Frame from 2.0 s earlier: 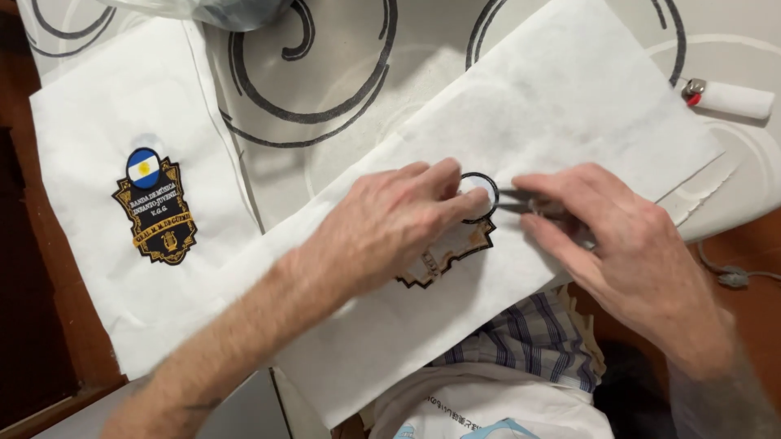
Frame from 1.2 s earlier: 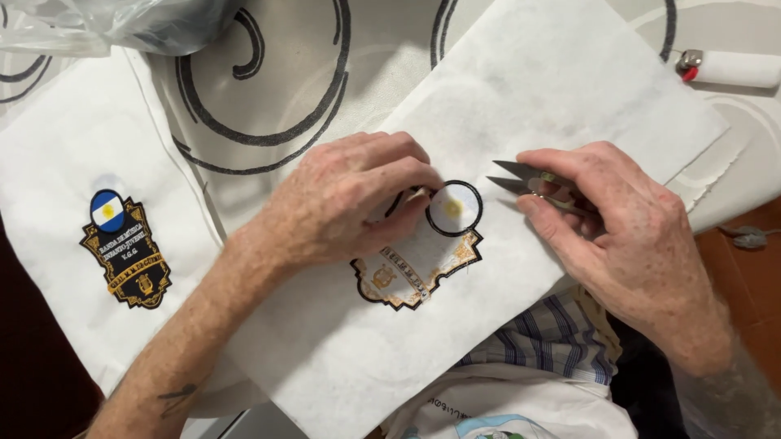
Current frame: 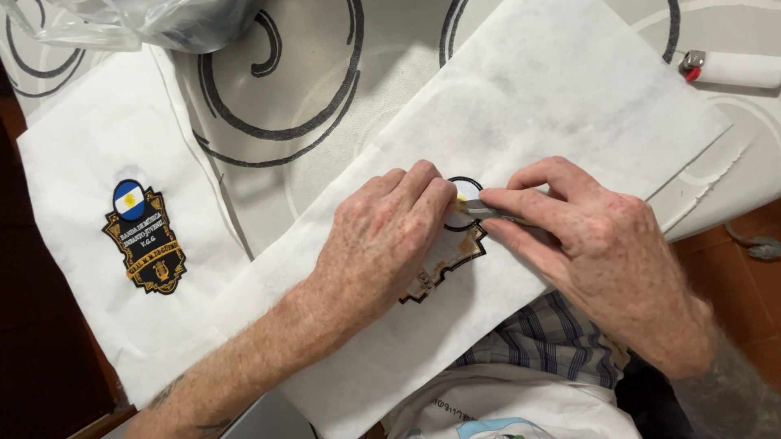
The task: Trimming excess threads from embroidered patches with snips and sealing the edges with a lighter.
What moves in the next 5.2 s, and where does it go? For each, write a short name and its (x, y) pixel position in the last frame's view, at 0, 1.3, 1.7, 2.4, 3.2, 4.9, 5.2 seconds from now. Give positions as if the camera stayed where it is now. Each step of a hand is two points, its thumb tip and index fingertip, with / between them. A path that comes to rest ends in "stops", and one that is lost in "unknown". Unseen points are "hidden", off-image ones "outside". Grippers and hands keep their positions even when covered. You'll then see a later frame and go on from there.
metal thread snips: (506, 215) (555, 238) (493, 240) (472, 230) (447, 239) (463, 249) (425, 254)
embroidered shield patch: (437, 244) (397, 246) (397, 244) (422, 234) (405, 237) (389, 243) (389, 243)
white backing sheet: (482, 207) (425, 220) (422, 221) (447, 212) (433, 214) (410, 225) (410, 225)
right hand: (489, 230)/(483, 188) (530, 250)/(535, 201) (481, 258)/(471, 212) (450, 249)/(446, 205) (435, 260)/(428, 212) (451, 266)/(442, 221) (418, 274)/(400, 227)

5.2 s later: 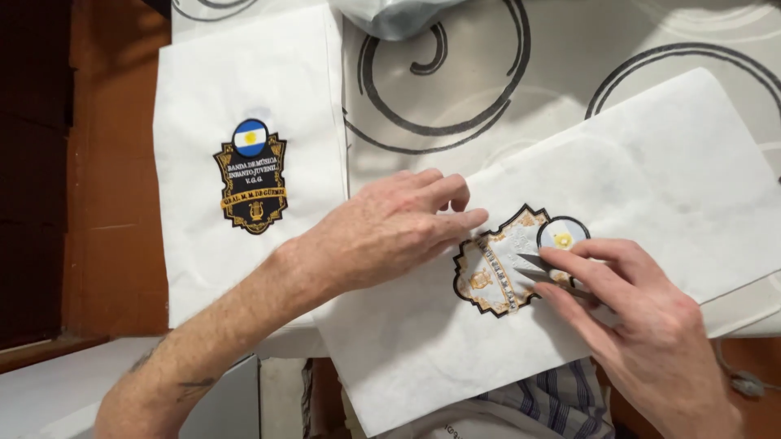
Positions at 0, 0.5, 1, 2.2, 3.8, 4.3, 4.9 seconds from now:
metal thread snips: (563, 279) (550, 267) (548, 267) (533, 250) (634, 293) (610, 296) (634, 297)
white backing sheet: (547, 250) (548, 239) (549, 239) (565, 234) (558, 242) (552, 242) (550, 235)
left hand: (456, 242)/(472, 221) (467, 238)/(457, 236) (459, 242)/(473, 234) (475, 224)/(467, 233) unknown
right hand: (546, 296)/(545, 249) (532, 282)/(534, 239) (533, 283)/(537, 240) (513, 257)/(512, 229) (608, 304)/(617, 267) (584, 305)/(591, 265) (612, 304)/(621, 271)

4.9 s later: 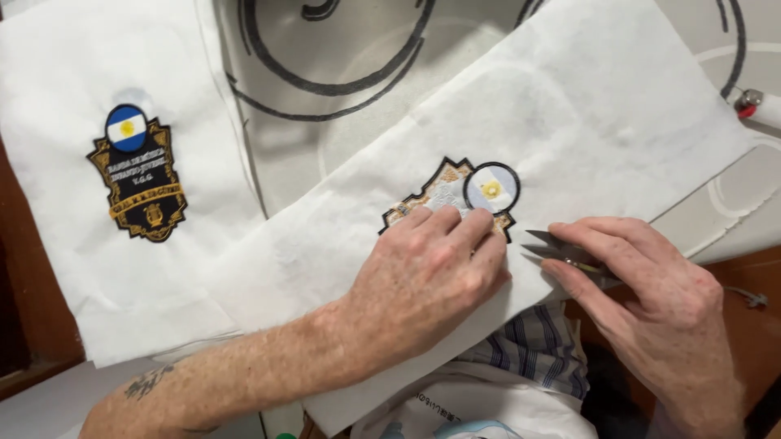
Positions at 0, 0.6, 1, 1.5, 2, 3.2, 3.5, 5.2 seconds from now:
metal thread snips: (571, 254) (577, 254) (582, 255) (584, 257) (577, 258) (626, 269) (619, 273) outside
embroidered shield patch: (449, 215) (466, 209) (464, 211) (465, 212) (464, 213) (453, 224) (453, 224) (446, 220)
white backing sheet: (482, 195) (505, 186) (502, 189) (507, 189) (507, 191) (488, 202) stops
left hand: (497, 251)/(482, 247) (495, 223)/(506, 224) (491, 228)/(498, 240) (506, 245)/(502, 236) (509, 228)/(497, 248) outside outside (378, 241)/(361, 125)
right hand: (549, 264)/(556, 226) (550, 267)/(549, 226) (556, 269)/(556, 227) (562, 270)/(559, 229) (555, 268)/(554, 229) (593, 267)/(607, 223) (587, 275)/(600, 235) outside

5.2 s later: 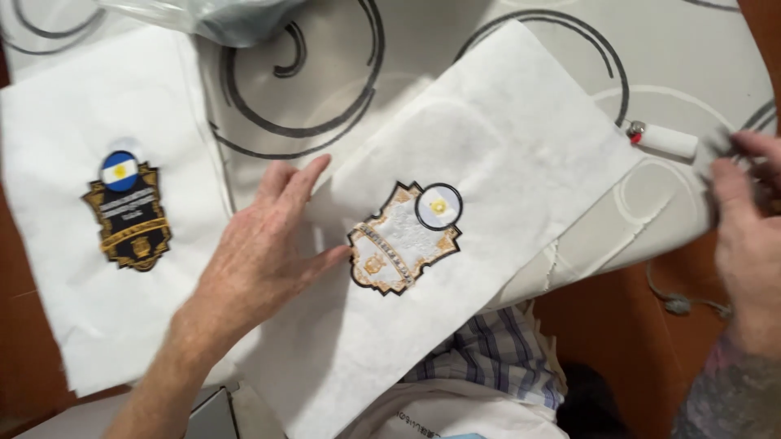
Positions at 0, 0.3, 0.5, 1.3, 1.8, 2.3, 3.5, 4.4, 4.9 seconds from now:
metal thread snips: (736, 165) (714, 100) (701, 98) (678, 113) stops
embroidered shield patch: (404, 238) (377, 236) (309, 220) (401, 250) (404, 248) (409, 247) (394, 238) (394, 234) (400, 233)
white backing sheet: (437, 217) (407, 220) (378, 194) (431, 249) (430, 248) (429, 243) stops
left hand: (344, 259)/(324, 159) (304, 245)/(304, 155) (255, 355)/(271, 348) (448, 264)/(416, 175) (445, 260)/(428, 160) (450, 245)/(428, 147) (443, 270)/(434, 204) (430, 262)/(431, 218) (435, 267)/(429, 218)
right hand: (723, 162)/(734, 136) (698, 94)/(700, 74) (745, 73)/(737, 50) (445, 189)/(436, 137) (437, 167)/(441, 143) (440, 184)/(440, 159) (449, 208)/(453, 191) (446, 220)/(450, 198) (464, 232)/(450, 198)

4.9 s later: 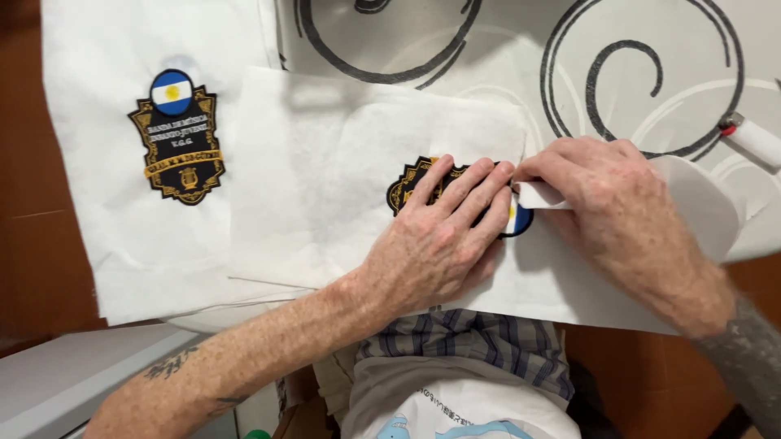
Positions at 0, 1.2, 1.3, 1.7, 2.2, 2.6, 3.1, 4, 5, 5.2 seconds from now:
white backing sheet: (482, 213) (505, 219) (506, 222) (490, 241) (489, 264) (486, 272) (488, 277) (496, 307) (512, 302) (513, 304)
left hand: (504, 241)/(509, 189) (483, 244)/(525, 203) (490, 235)/(523, 193) (496, 253)/(530, 187) (500, 250)/(516, 182) (499, 254)/(529, 198) (498, 262)/(525, 213) (489, 247)/(487, 183) (490, 286)/(508, 210) (491, 283)/(496, 220)
right hand: (532, 210)/(526, 171) (593, 222)/(567, 196) (587, 218)/(560, 185) (555, 259)/(548, 227) (535, 224)/(542, 197) (549, 247)/(536, 210) (559, 261)/(544, 225) (520, 271)/(563, 183) (517, 243)/(534, 237) (514, 257)/(531, 209)

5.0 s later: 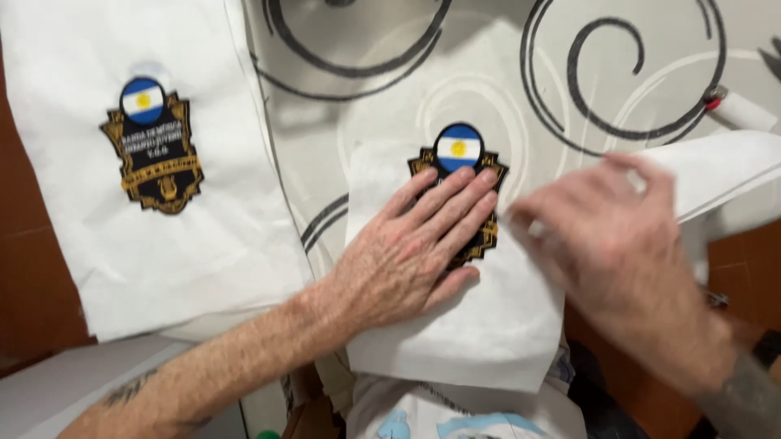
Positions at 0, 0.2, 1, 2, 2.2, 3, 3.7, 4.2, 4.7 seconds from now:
embroidered shield patch: (455, 195) (453, 194) (464, 190) (434, 183) (435, 182) (434, 165) (402, 201) (400, 224) (404, 219)
white backing sheet: (506, 287) (507, 289) (518, 298) (511, 280) (548, 275) (521, 287) (569, 231) (575, 237) (575, 239)
left hand: (483, 272)/(496, 194) (484, 269)/(485, 205) (478, 265)/(501, 225) (468, 261)/(492, 211) (470, 262)/(493, 211) (458, 268)/(485, 202) (457, 288)/(468, 227) (465, 267)/(455, 223) (464, 270)/(462, 216)
right hand: (507, 227)/(524, 219) (506, 241)/(519, 191) (515, 253)/(518, 224) (501, 241)/(513, 216) (488, 279)/(492, 254) (497, 215)/(504, 210) (520, 226)/(509, 208) (470, 227)/(484, 206) (472, 234)/(492, 202)

